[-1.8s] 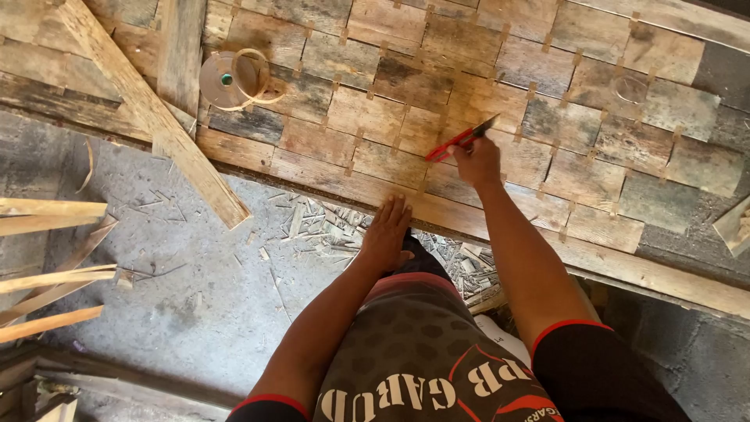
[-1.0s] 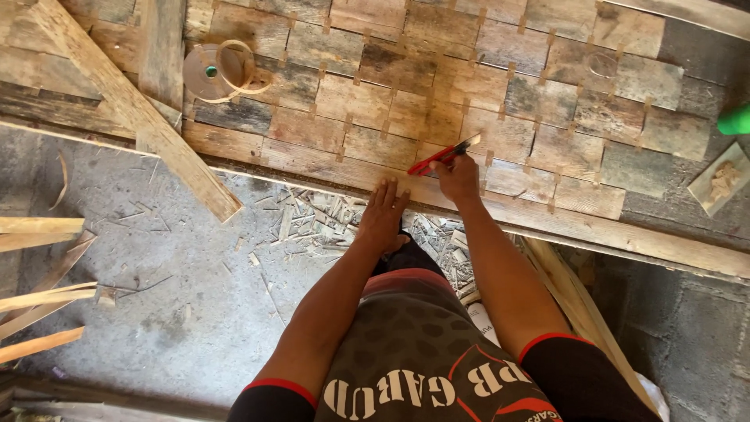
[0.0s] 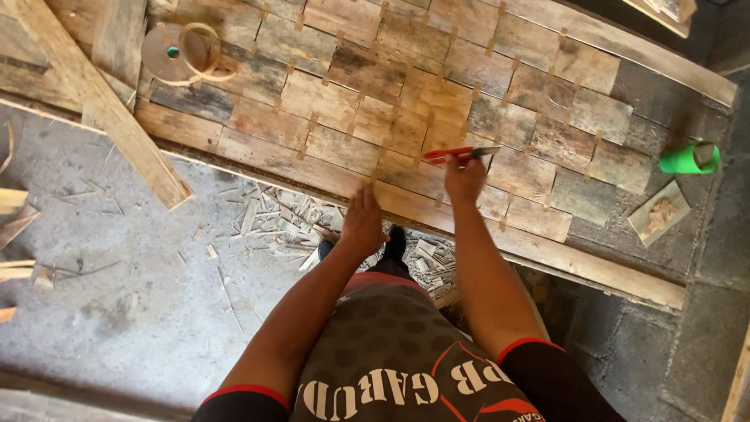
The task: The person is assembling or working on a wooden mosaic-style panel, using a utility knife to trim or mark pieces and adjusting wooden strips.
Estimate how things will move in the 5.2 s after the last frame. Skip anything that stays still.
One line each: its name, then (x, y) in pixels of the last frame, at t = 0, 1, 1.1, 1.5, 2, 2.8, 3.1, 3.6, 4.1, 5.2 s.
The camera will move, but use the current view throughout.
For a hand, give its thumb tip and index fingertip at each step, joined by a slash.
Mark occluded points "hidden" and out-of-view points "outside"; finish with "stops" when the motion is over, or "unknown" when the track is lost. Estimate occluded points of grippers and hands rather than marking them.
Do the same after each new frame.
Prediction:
red utility knife: (459, 154) (457, 144) (453, 147) (461, 142) (479, 147) (495, 155) (495, 156) (485, 163) (487, 165) (469, 191)
left hand: (387, 239)/(375, 192) (406, 245)/(400, 202) (408, 244)/(401, 202) (410, 245)/(401, 202) (410, 244)/(409, 193) stops
right hand: (446, 154)/(454, 158) (442, 151)/(447, 150) (442, 151)/(448, 149) (452, 145)/(458, 144) (468, 148)/(475, 147) (481, 160)/(490, 160) (483, 160)/(491, 160) (478, 164)/(485, 164) (471, 174)/(479, 175) (463, 195)/(470, 197)

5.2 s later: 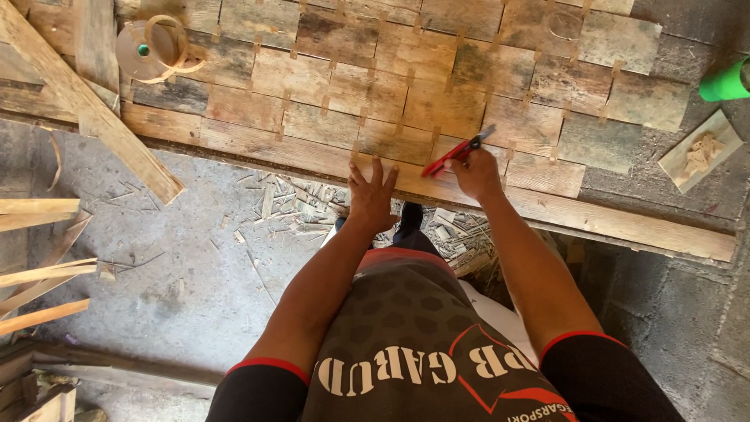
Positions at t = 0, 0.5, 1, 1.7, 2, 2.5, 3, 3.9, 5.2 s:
red utility knife: (458, 151) (460, 146) (493, 95) (484, 63) (482, 63) (484, 64) (488, 65) (496, 24) (495, 30)
left hand: (398, 222)/(394, 165) (398, 220)/(394, 164) (399, 218)/(395, 164) (403, 217)/(394, 166) (404, 215)/(391, 168) (403, 215)/(388, 168) (405, 214)/(389, 166) (402, 216)/(389, 172) (400, 215)/(383, 179)
right hand: (451, 156)/(461, 158) (446, 160)/(453, 158) (476, 100)/(484, 98) (472, 67)/(482, 63) (465, 69)/(476, 65) (470, 74)/(479, 71) (475, 74)/(482, 69) (481, 33)/(491, 29) (478, 38)/(488, 34)

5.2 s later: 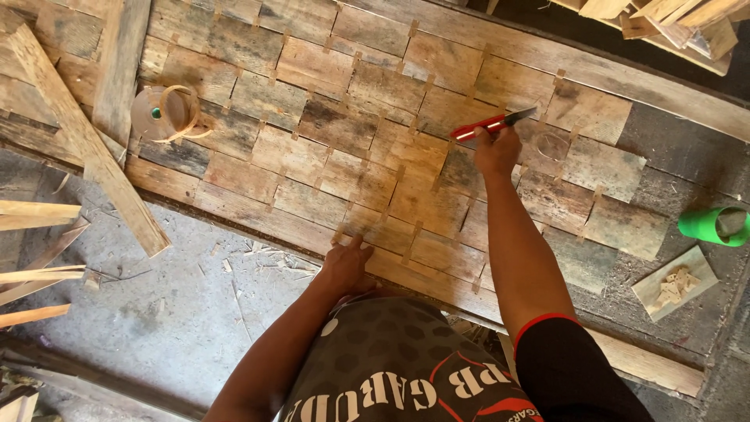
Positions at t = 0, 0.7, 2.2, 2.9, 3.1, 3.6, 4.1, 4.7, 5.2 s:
red utility knife: (492, 123) (487, 129) (503, 96) (508, 88) (509, 86) (504, 87) (499, 94) (530, 61) (522, 51)
left hand: (378, 290)/(368, 250) (381, 288)/(369, 249) (394, 240)/(400, 199) stops
right hand: (475, 128)/(485, 124) (475, 137)/(483, 135) (490, 99)/(501, 100) (489, 90)/(500, 89) (491, 87)/(501, 88) (487, 94)/(497, 93) (484, 103)/(493, 100) (514, 61)/(526, 65) (502, 51)/(518, 55)

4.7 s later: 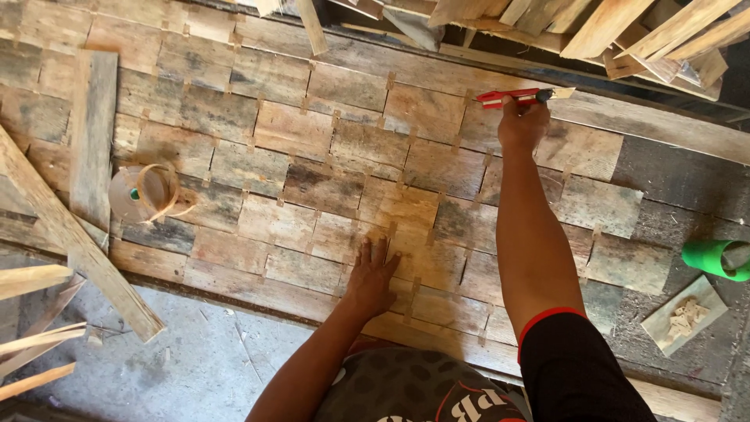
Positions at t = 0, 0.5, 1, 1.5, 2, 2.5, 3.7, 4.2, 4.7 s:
red utility knife: (521, 96) (513, 85) (505, 83) (505, 92) (505, 81) (581, 114) (578, 120) (574, 115) (577, 139)
right hand: (505, 96)/(518, 100) (492, 87)/(509, 90) (492, 85)/(507, 87) (490, 95)/(502, 102) (488, 82)/(503, 82) (569, 110)/(588, 116) (563, 118)/(574, 123) (556, 113)/(577, 121) (563, 140)/(577, 145)

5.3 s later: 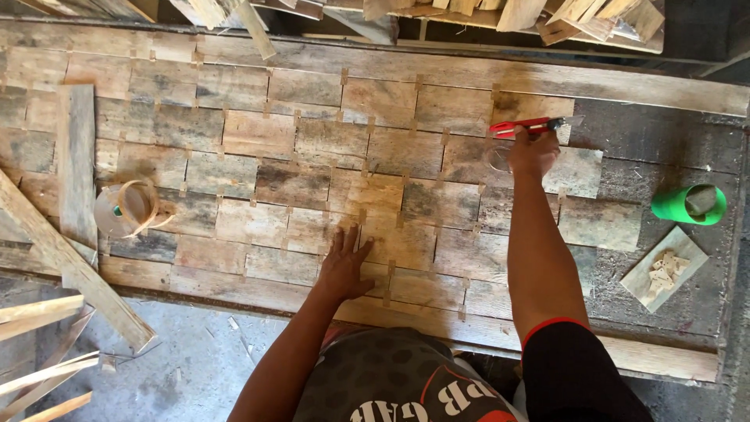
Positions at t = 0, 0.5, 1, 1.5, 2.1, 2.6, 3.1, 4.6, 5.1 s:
red utility knife: (531, 125) (526, 134) (530, 126) (488, 118) (488, 119) (477, 125) (487, 125) (482, 161) (482, 163)
left hand: (373, 286)/(371, 238) (374, 287)/(370, 237) (373, 286)/(371, 237) (375, 284)/(371, 236) (373, 284)/(371, 235) (375, 283)/(372, 236) (374, 285)/(371, 237) (377, 288)/(374, 239) (383, 300)/(376, 246)
right hand: (512, 128)/(528, 131) (517, 135)/(528, 134) (513, 131)/(526, 132) (471, 123)/(482, 122) (471, 124)/(481, 122) (470, 128)/(481, 126) (471, 134)/(482, 131) (464, 169)/(474, 167) (466, 169)/(479, 167)

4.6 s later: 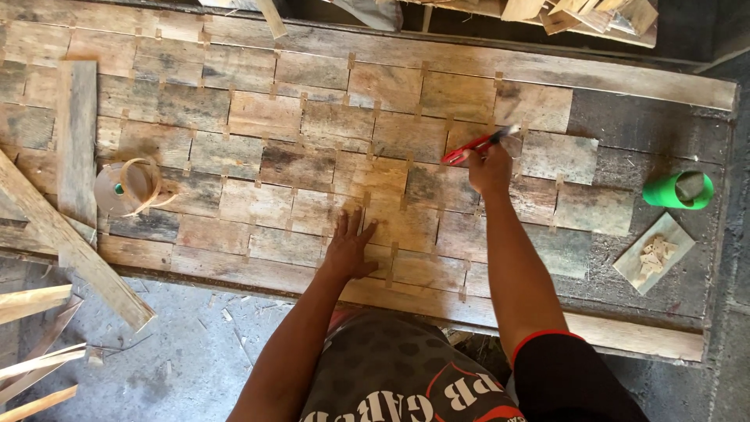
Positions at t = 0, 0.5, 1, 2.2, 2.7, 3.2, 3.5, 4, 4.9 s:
red utility knife: (480, 144) (481, 147) (481, 147) (478, 157) (477, 189) (482, 195) (476, 196) (475, 193) (475, 221)
left hand: (377, 267)/(374, 219) (383, 279)/(376, 226) (392, 300)/(389, 245) (395, 314)/(396, 259) (397, 316)/(398, 262) (401, 321)/(398, 267) (400, 325)/(399, 270) (399, 328)/(396, 271) (394, 333)/(394, 279)
right hand: (463, 152)/(473, 151) (465, 152)/(477, 150) (464, 153)/(474, 150) (469, 160)/(482, 160) (466, 194)/(478, 192) (467, 199)/(475, 196) (464, 200)/(474, 200) (462, 196)/(473, 196) (459, 226)/(469, 225)

